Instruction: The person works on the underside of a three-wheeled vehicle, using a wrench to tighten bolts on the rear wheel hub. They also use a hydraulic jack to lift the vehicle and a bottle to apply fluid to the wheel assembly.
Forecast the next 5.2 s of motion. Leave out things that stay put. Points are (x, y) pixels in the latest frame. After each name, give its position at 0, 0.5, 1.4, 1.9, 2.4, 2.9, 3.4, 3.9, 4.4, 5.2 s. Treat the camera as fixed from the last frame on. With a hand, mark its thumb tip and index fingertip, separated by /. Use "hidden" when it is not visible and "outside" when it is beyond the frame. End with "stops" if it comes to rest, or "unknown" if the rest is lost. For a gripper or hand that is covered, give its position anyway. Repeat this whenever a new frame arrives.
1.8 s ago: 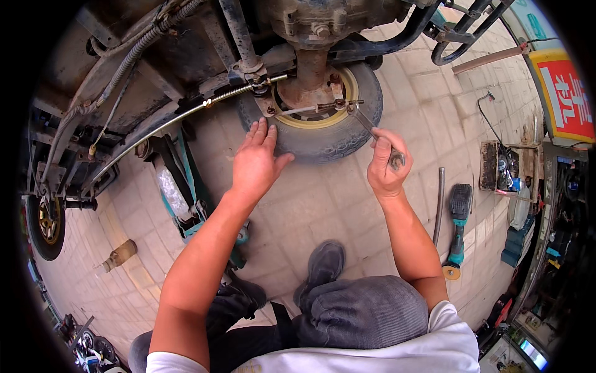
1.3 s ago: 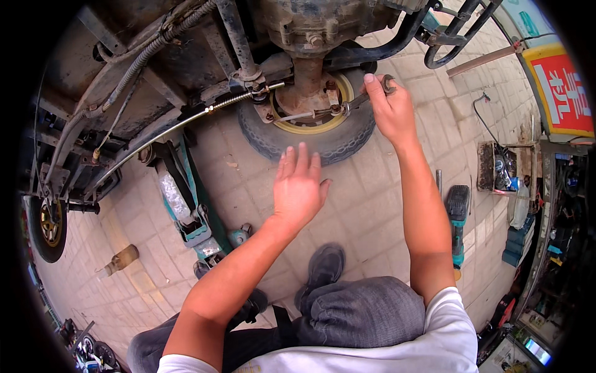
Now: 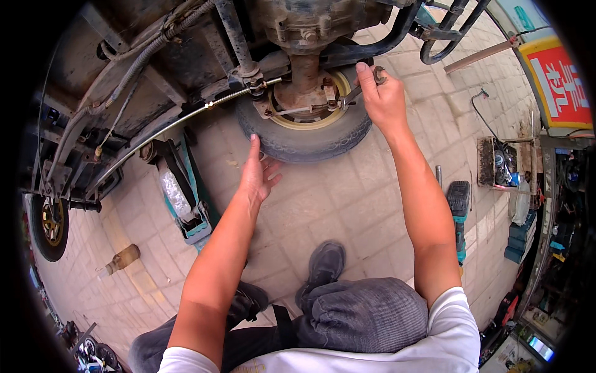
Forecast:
steel open-end wrench: (361, 88) (348, 137) (356, 88) (367, 127) (349, 75) (351, 136) (353, 84) (366, 130) (354, 89) (356, 83)
left hand: (257, 135)/(270, 153) (265, 134)/(273, 146) (255, 135)/(273, 148) (282, 147)/(295, 158) (266, 134)/(277, 145) (238, 111)/(253, 123) (281, 147)/(288, 158) (247, 115)/(255, 128) (249, 137)/(265, 149) (250, 132)/(269, 147)
right hand: (362, 66)/(365, 86) (337, 131)/(343, 132) (350, 68)/(350, 90) (364, 112)/(359, 118) (336, 57)/(342, 79) (344, 130)/(345, 131) (342, 64)/(349, 87) (358, 119)/(357, 121) (343, 74)/(349, 90) (350, 59)/(353, 83)

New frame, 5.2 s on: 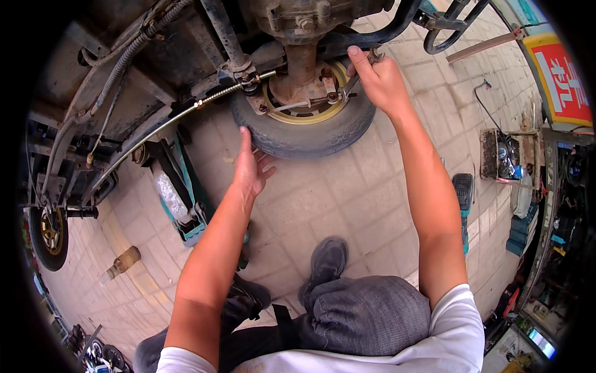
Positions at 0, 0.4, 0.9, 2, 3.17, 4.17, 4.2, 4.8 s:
steel open-end wrench: (359, 75) (356, 129) (373, 84) (385, 132) hidden hidden hidden (281, 242)
dusty grey tire with yellow rim: (304, 102) (308, 103) (303, 100) (304, 102) (294, 99) (322, 107) (321, 107) (265, 101)
metal brake pedal lever: (82, 213) (82, 213) (82, 213) (82, 213) (83, 229) (97, 214) (97, 214) (101, 211)
left hand: (247, 127)/(268, 141) (287, 150)/(303, 160) (269, 131)/(277, 143) (244, 116)/(257, 124) (80, 232)/(88, 227) (99, 215)/(99, 215) stops
right hand: (352, 49)/(355, 75) (348, 125)/(351, 124) (366, 54)/(361, 78) (385, 118)/(376, 125) (300, 131)/(298, 145) (337, 137)/(337, 147) (337, 136)/(336, 146) unknown

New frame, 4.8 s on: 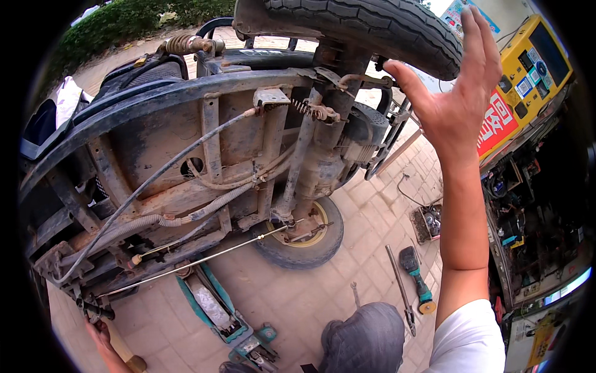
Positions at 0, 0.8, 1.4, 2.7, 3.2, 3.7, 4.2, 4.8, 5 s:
steel open-end wrench: (356, 297) (356, 297) hidden (354, 298) (397, 291) hidden hidden hidden hidden
black treaded rear tire: (359, 30) (387, 44) (419, 62) stops
left hand: (84, 314)/(86, 312) (85, 314)/(87, 315) (83, 314)/(85, 313) (118, 327)/(129, 331) (177, 326)/(183, 330) outside (100, 322)/(111, 318) (79, 306)/(85, 309) (80, 307)/(85, 309)
right hand: (392, 72)/(454, 27) (404, 82)/(440, 43) (327, 243)/(324, 251) (352, 298)/(355, 295) (384, 270)/(389, 265) (281, 328)/(271, 318) (292, 330)/(287, 319) (298, 332)/(297, 321) (298, 331)/(296, 320)

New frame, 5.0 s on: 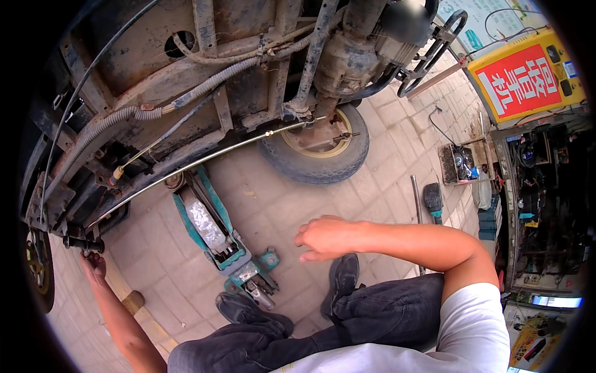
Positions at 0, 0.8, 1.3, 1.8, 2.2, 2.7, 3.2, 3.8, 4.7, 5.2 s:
brown-stained oil bottle: (133, 302) (133, 302) (133, 302) (133, 302) (133, 302) (133, 302) (133, 302) (133, 302) (137, 300) (121, 293)
clear plastic syringe: (110, 327) (110, 327) (110, 327) (110, 327) (110, 327) (110, 327) (110, 327) (110, 327) (110, 327) (91, 323)
left hand: (81, 249)/(86, 250) (85, 244)/(89, 243) (82, 256)/(86, 255) (84, 245)/(90, 247) (84, 247)/(91, 250) (83, 249)/(87, 245) (82, 248)/(87, 248) (85, 244)/(91, 248) (138, 304)/(128, 318) (121, 300)/(101, 297)
right hand: (305, 260)/(304, 246) (306, 261)/(305, 247) (303, 265)/(302, 251) (303, 258)/(300, 243) (301, 260)/(296, 246) (298, 260)/(297, 246) (300, 259)/(296, 246) (304, 253)/(299, 240) (290, 258)/(282, 245) (312, 266)/(299, 246)

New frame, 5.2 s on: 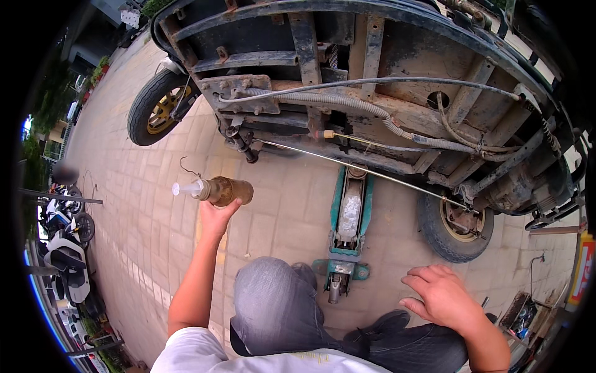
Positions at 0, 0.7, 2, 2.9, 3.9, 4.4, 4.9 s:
brown-stained oil bottle: (224, 191) (288, 151) (290, 168) (290, 175) (326, 176) (330, 180) (334, 180)
clear plastic syringe: (189, 189) (193, 174) (217, 193) (215, 190) (276, 340) (339, 350) outside
left hand: (239, 202)/(219, 183) (283, 243)/(231, 208) (291, 252)/(243, 220) (287, 255)/(244, 222) (305, 270)/(283, 238) (303, 273)/(284, 242) (304, 272)/(287, 241)
right hand: (403, 298)/(406, 280) (342, 239)/(343, 229) (357, 238)/(362, 234) (355, 235)/(358, 230) (308, 252)/(289, 227) (439, 215)/(413, 195) (486, 225)/(469, 200)

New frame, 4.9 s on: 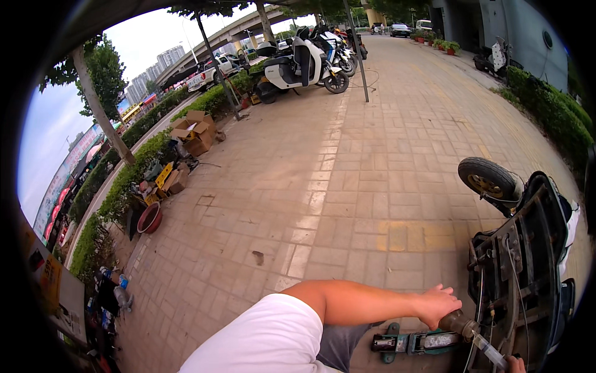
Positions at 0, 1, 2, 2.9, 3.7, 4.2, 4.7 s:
brown-stained oil bottle: (457, 323) (470, 327) (445, 353) (425, 372) outside stops
clear plastic syringe: (490, 352) (493, 365) outside outside stops
left hand: (432, 325)/(451, 311) (442, 330)/(462, 315) (430, 355)/(452, 351) outside (402, 372)/outside stops
right hand: (504, 368)/(506, 362) (496, 362)/(510, 349) outside outside stops

